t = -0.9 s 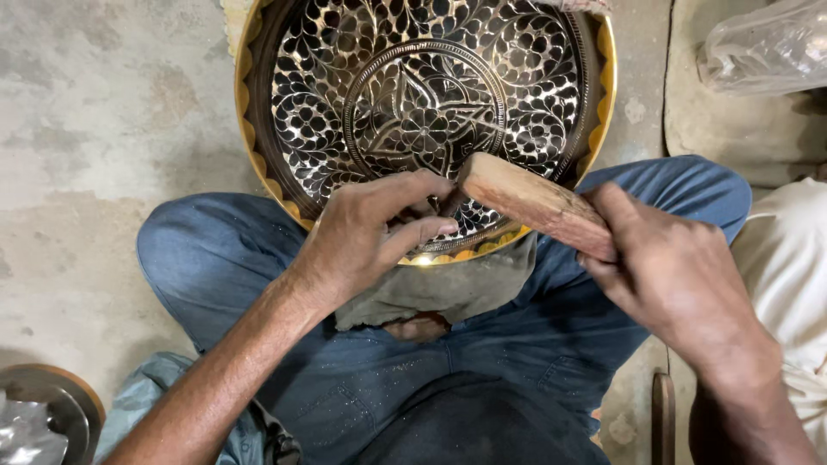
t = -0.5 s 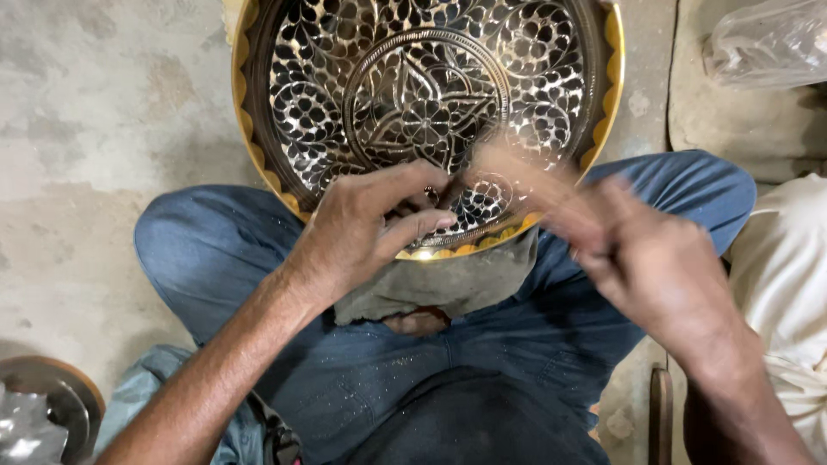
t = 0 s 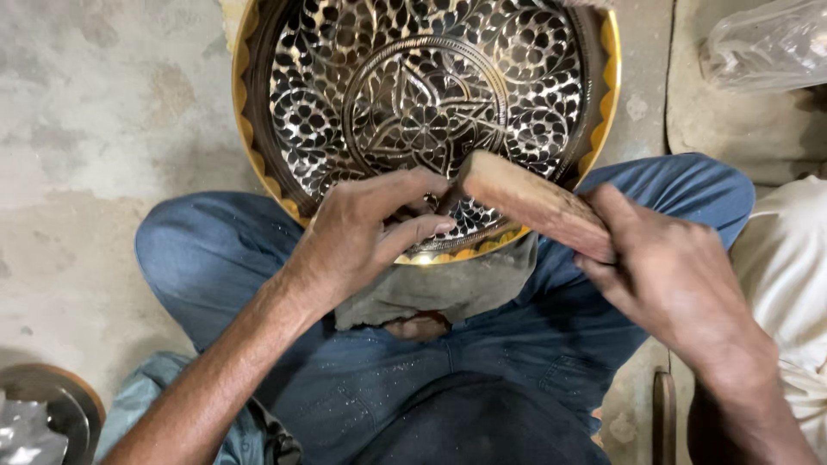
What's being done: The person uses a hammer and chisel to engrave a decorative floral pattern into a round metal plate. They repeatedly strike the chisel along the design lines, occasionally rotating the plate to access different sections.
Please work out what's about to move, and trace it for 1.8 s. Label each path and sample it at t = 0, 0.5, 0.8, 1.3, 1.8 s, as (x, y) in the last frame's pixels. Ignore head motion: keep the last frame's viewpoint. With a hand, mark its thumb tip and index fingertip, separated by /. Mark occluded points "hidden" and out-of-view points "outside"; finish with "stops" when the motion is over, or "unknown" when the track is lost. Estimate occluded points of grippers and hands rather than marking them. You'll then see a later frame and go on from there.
wooden mallet stick: (540, 205) (545, 200) (588, 165) (534, 207) (535, 210)
right hand: (594, 252)/(607, 223) (588, 245)/(603, 223) (580, 244)/(605, 218) (578, 255)/(592, 224) (579, 263)/(595, 229)

